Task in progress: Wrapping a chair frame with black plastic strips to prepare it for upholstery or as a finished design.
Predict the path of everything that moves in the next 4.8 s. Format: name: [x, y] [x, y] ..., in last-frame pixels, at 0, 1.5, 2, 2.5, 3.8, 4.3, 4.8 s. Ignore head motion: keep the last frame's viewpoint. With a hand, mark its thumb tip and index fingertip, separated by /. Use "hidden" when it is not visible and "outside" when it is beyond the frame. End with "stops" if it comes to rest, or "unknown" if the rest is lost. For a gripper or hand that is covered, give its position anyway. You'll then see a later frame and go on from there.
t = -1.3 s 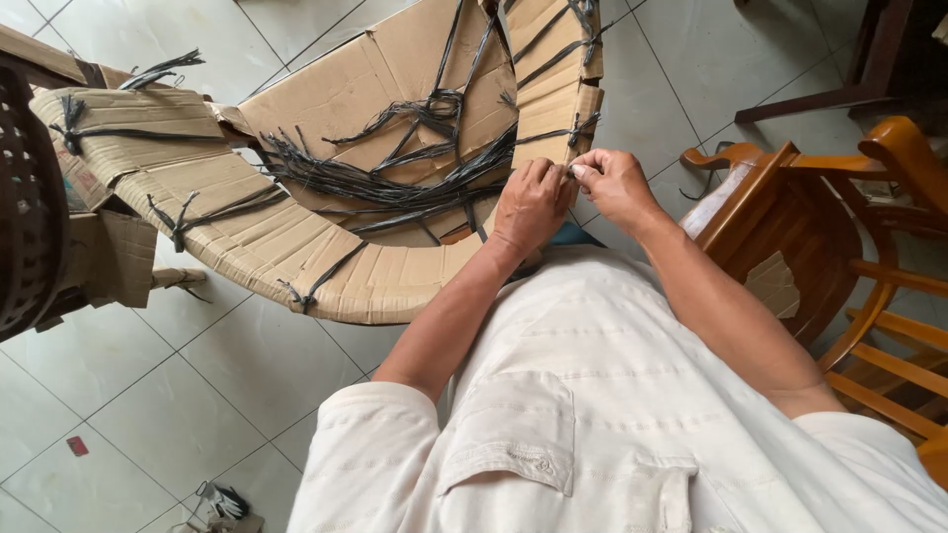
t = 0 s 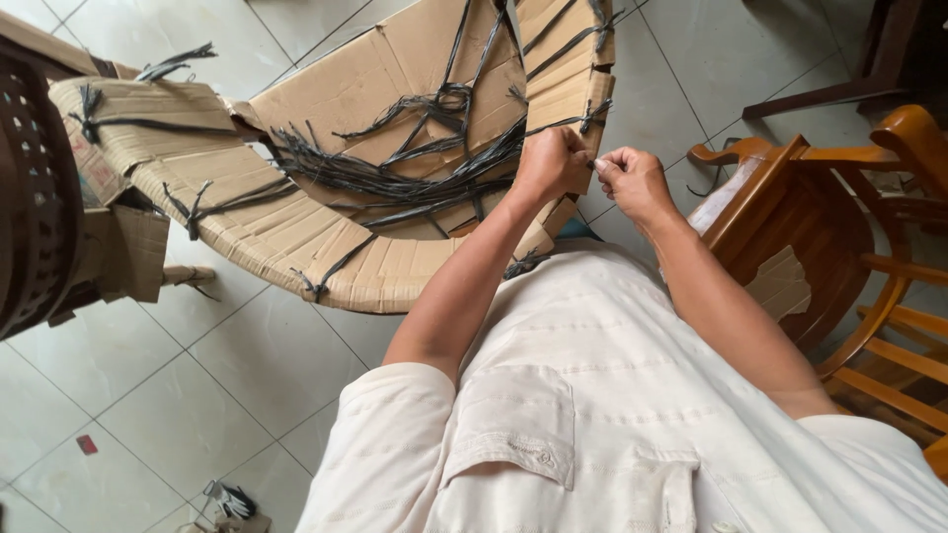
black plastic strip: [591, 160] [583, 163] [580, 163] [586, 163] [587, 47] stops
left hand: [588, 156]/[585, 154] [582, 155]/[580, 153] [575, 135]/[571, 122] [581, 164]/[582, 158] [360, 242]/[363, 254] [349, 244]/[346, 249] [345, 251]/[342, 247]
right hand: [597, 163]/[599, 167] [594, 161]/[594, 166] [593, 163]/[592, 169] [599, 159]/[596, 165] [446, 138]/[441, 143] [442, 199]/[434, 203] [426, 211]/[432, 207]

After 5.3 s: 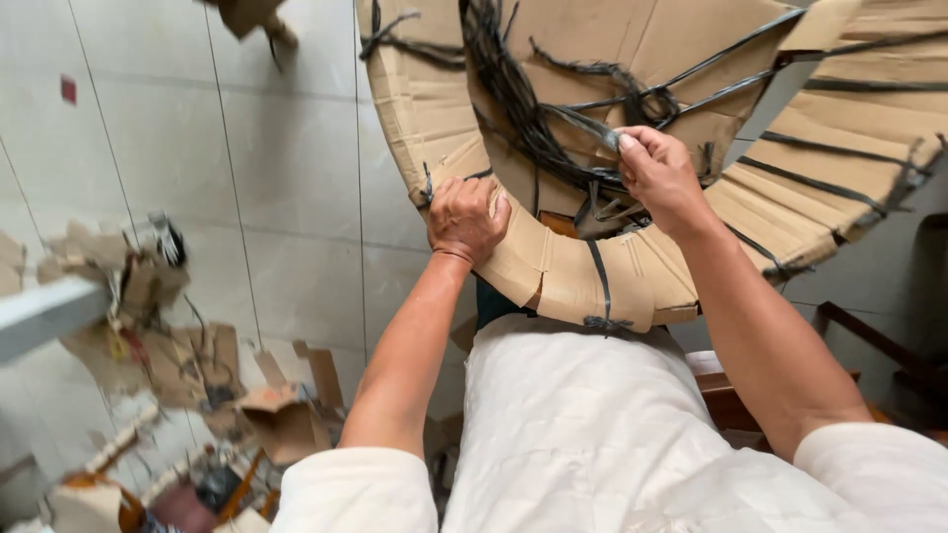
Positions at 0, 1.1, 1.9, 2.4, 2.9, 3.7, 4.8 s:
black plastic strip: [595, 130] [617, 319] [637, 311] [639, 386] [625, 312] [606, 203] [695, 322]
left hand: [501, 196]/[492, 192] [561, 171]/[563, 193] [650, 281]/[646, 294] [632, 270]/[619, 257] [625, 237]/[609, 230] [608, 215]/[606, 221] [696, 303]/[692, 305]
right hand: [624, 141]/[607, 137] [680, 376]/[663, 388] [650, 359]/[631, 345] [698, 389]/[693, 381] [646, 281]/[637, 278] [641, 263]/[623, 268] [686, 353]/[671, 361]

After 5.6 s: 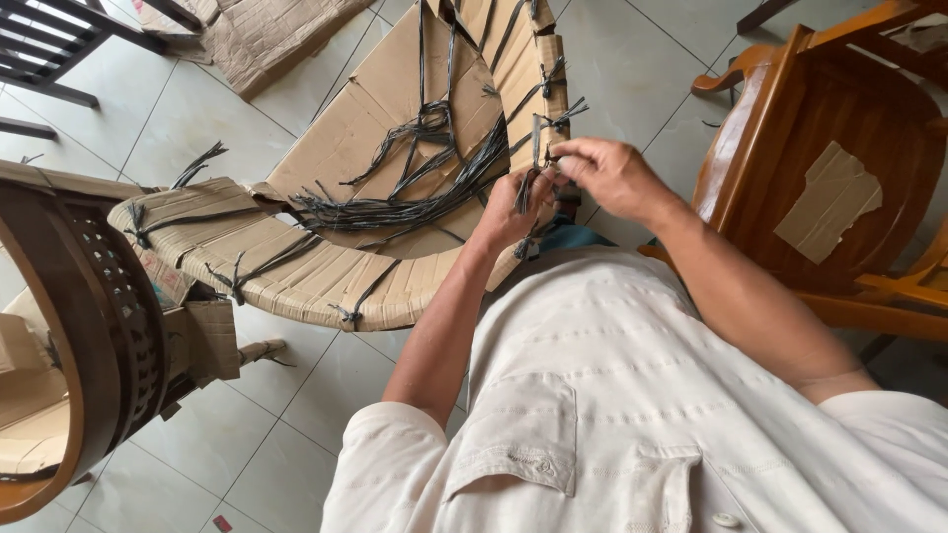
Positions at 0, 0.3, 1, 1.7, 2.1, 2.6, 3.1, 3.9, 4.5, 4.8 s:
black plastic strip: [535, 166] [534, 168] [559, 177] [560, 176] [550, 170] [554, 168] [541, 176] [545, 185] [546, 195] [559, 176]
left hand: [555, 165]/[557, 199] [552, 161]/[551, 194] [554, 165]/[554, 185] [545, 164]/[541, 177] [546, 155]/[540, 171] [551, 139]/[546, 174] [539, 158]/[544, 175] [559, 207]/[542, 193] [527, 200]/[524, 203] [559, 182]/[558, 180]
right hand: [565, 163]/[555, 157] [559, 159]/[567, 169] [604, 159]/[608, 176] [582, 185]/[583, 146] [561, 179]/[560, 163] [550, 171]/[554, 179] [545, 185]/[544, 170] [549, 181]/[547, 181] [595, 193]/[594, 204] [589, 172]/[596, 191]

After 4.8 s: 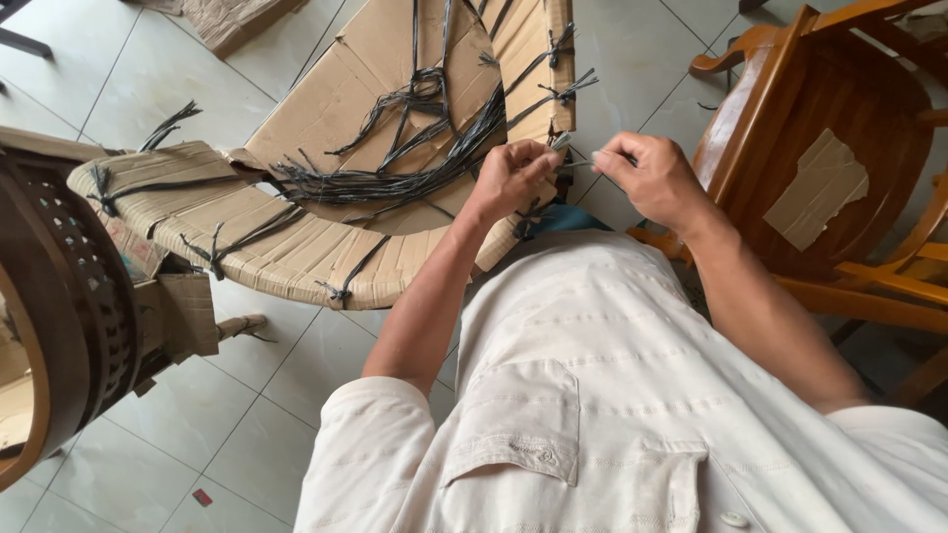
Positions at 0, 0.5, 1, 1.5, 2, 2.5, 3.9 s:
black plastic strip: [563, 152] [547, 143] [534, 144] [543, 142] [550, 152] [548, 156] [546, 163]
left hand: [559, 159]/[558, 157] [555, 161]/[556, 158] [542, 149]/[542, 149] [543, 168]/[526, 138] [538, 161]/[536, 147] [548, 168]/[540, 164] [417, 266]/[416, 277]
right hand: [594, 150]/[600, 171] [555, 145]/[541, 133] [550, 158]/[546, 153] [546, 151]/[548, 145] [549, 157]/[549, 165] [554, 156]/[551, 162] [544, 199]/[540, 198]

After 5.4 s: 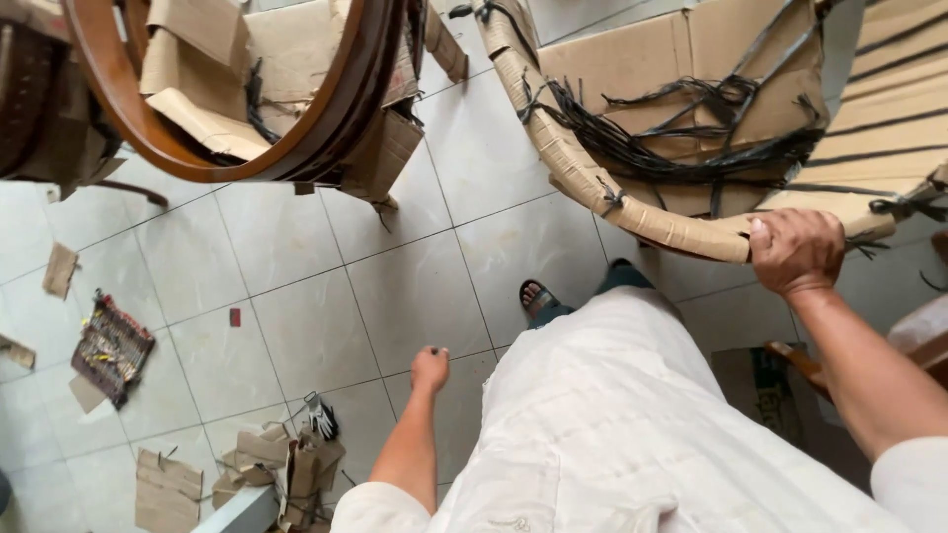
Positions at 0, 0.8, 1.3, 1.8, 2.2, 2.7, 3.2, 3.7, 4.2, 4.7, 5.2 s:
black plastic strip: hidden hidden hidden [592, 108] [619, 42] [593, 101] [560, 113] [566, 119] [483, 87] [484, 75] [490, 55]
left hand: [445, 348]/[438, 351] [520, 53]/[500, 78] [524, 55]/[490, 79] [523, 53]/[503, 75] [524, 49]/[502, 73] [492, 160]/[499, 168] [520, 133]/[526, 142] [504, 135]/[508, 138] [443, 88]/[455, 93] [450, 74]/[453, 85] [482, 45]/[489, 55]
right hand: [757, 224]/[756, 224] [752, 216]/[753, 210] [605, 116]/[610, 111] [599, 104]/[598, 108] [635, 49]/[625, 50] [596, 99]/[593, 100] [565, 118]/[557, 121] [566, 98]/[568, 111] [610, 63]/[608, 84] [614, 59]/[617, 78] [652, 31]/[661, 45]

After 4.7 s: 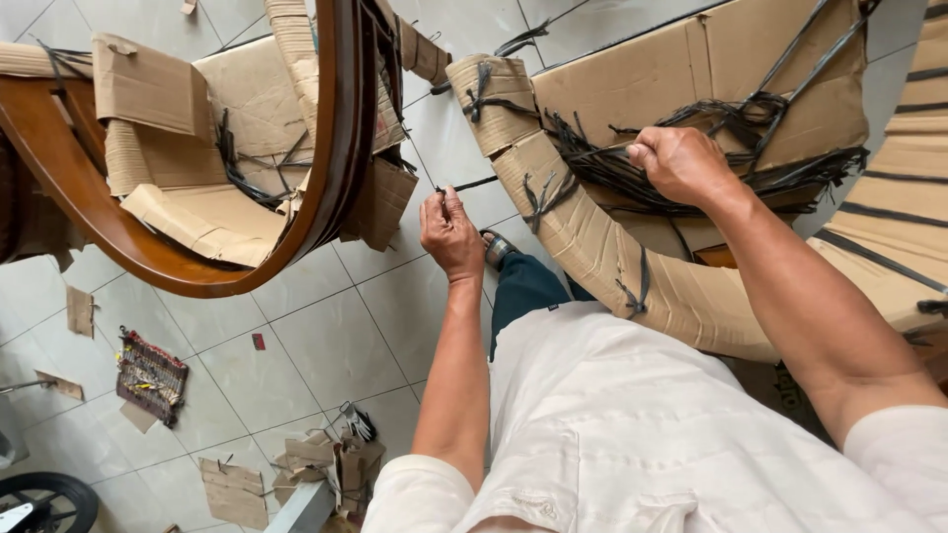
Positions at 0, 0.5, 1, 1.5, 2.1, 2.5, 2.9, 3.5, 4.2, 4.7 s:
black plastic strip: [486, 181] [491, 170] [498, 158] [499, 156] [485, 165] [492, 161] [496, 157] [510, 166] [503, 163] [497, 161]
left hand: [448, 190]/[452, 198] [483, 176]/[491, 181] [495, 174]/[503, 168] [484, 157]/[489, 156] [499, 161]/[512, 150] [504, 163]/[515, 159] [502, 164]/[513, 169] [495, 153]/[499, 161] [496, 154]/[500, 162] [490, 144]/[495, 160]
right hand: [633, 147]/[637, 160] [678, 117]/[689, 133] [683, 123]/[670, 117] [538, 170]/[519, 162] [494, 174]/[486, 169] [515, 128]/[505, 130] [502, 156]/[506, 160] [529, 142]/[540, 157] [505, 181]/[498, 156] [497, 179]/[502, 166]

